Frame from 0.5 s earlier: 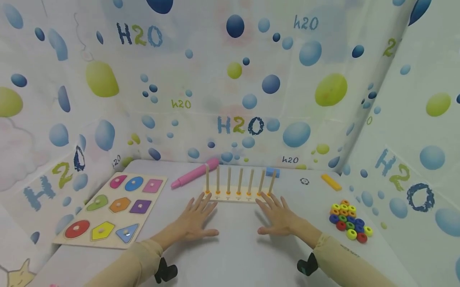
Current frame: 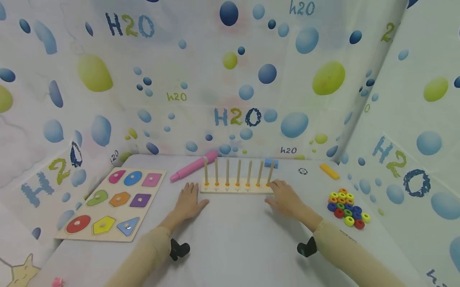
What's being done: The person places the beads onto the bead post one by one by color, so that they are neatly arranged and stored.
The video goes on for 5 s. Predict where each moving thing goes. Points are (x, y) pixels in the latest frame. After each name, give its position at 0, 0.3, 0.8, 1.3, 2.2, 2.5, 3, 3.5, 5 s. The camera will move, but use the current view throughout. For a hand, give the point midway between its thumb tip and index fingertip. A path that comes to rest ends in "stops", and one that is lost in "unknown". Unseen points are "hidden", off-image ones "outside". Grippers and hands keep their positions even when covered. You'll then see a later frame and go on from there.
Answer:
blue wooden bead: (332, 206) (332, 206) (331, 206) (329, 205) (300, 172) (274, 153) (229, 154) (207, 157) (207, 182)
right hand: (262, 191) (283, 186) (320, 199) (324, 205) (294, 171) (268, 153) (223, 151) (202, 152) (257, 146)

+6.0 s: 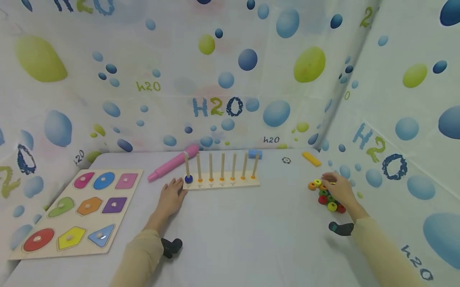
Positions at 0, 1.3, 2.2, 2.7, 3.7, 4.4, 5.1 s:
blue wooden bead: hidden (331, 192) (320, 178) (294, 162) (215, 148) (187, 152) (189, 176)
right hand: (317, 178) (324, 192) (315, 176) (289, 160) (209, 146) (180, 150) (199, 145)

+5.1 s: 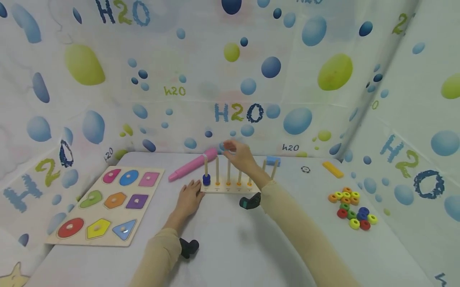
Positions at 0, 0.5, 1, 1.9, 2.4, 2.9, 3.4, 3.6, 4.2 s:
blue wooden bead: (364, 211) (364, 211) (364, 211) (364, 211) (362, 211) (361, 209) (358, 186) (342, 177) (279, 152)
right hand: (218, 148) (255, 143) (297, 158) (353, 193) (357, 206) (356, 206) (351, 183) (336, 174) (275, 149)

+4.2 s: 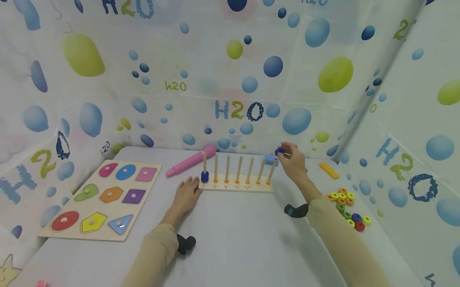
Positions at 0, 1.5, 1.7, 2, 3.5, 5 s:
blue wooden bead: (279, 151) (204, 160) (205, 170) stops
right hand: (275, 148) (199, 149) (199, 149) (210, 147) (315, 176) (349, 212)

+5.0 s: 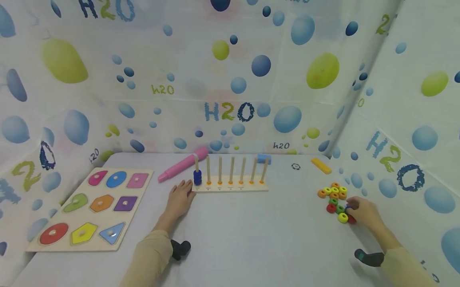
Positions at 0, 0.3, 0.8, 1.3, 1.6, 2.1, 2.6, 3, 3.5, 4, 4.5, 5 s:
blue wooden bead: (349, 210) (349, 202) (325, 182) (285, 161) (260, 151) (224, 150) (200, 154) (197, 154) (197, 168) stops
right hand: (342, 207) (342, 198) (318, 178) (278, 156) (253, 148) (216, 148) (191, 151) (188, 151) (201, 148) (239, 142) (282, 151) (317, 168)

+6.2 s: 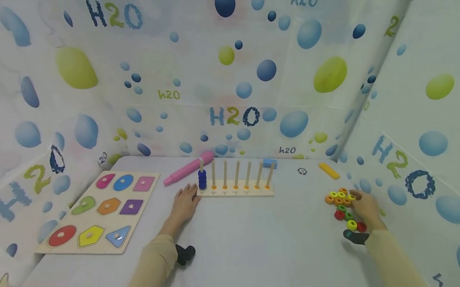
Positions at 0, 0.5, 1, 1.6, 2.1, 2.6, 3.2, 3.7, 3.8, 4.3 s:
yellow wooden bead: (351, 196) (353, 190) (314, 166) (259, 152) (218, 158) (214, 159) (214, 185) stops
right hand: (348, 197) (346, 186) (308, 163) (253, 149) (213, 154) (207, 155) (221, 151) (265, 146) (274, 147) (316, 169)

